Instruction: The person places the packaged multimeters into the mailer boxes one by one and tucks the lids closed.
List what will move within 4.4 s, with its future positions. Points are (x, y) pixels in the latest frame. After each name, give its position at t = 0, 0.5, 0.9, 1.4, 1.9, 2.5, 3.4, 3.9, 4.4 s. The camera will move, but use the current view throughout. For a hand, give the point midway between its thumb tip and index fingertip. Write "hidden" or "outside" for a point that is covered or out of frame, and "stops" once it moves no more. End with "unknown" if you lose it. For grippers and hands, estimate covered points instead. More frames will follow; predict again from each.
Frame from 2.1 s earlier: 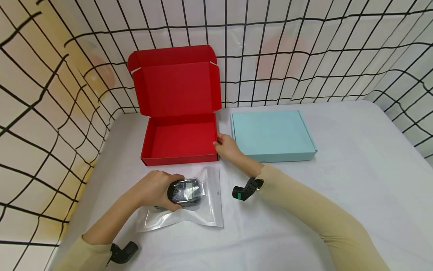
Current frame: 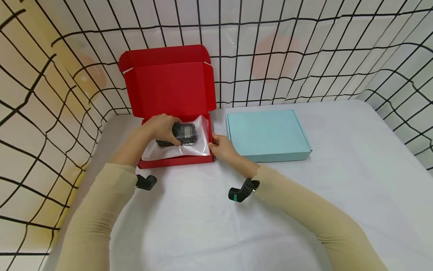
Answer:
red mailer box: (176, 118) (176, 118) (176, 118) (176, 118) (172, 121) (172, 121) (170, 125) (171, 134) (172, 141)
left hand: (185, 135) (183, 139) (170, 130) (132, 102) (136, 98) (131, 96) (124, 107) (128, 117) (138, 137)
right hand: (213, 138) (212, 138) (213, 138) (215, 122) (215, 95) (211, 97) (216, 107) (214, 114) (209, 134)

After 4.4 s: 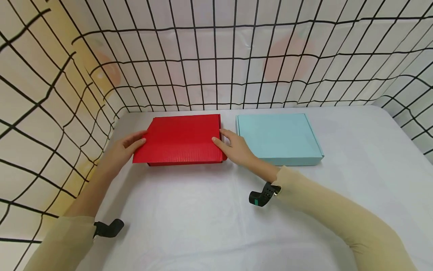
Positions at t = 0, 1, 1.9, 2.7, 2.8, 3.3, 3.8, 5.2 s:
left hand: (149, 135) (148, 157) (147, 157) (151, 150) stops
right hand: (220, 135) (223, 157) (224, 160) (216, 155) stops

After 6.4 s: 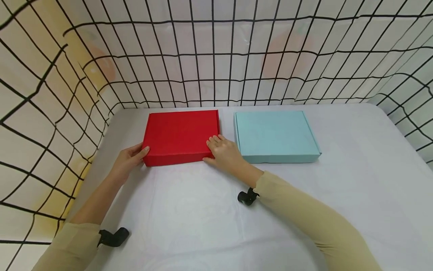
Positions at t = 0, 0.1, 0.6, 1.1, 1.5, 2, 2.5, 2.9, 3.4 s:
right hand: (208, 150) (208, 151) (214, 151) (215, 130) stops

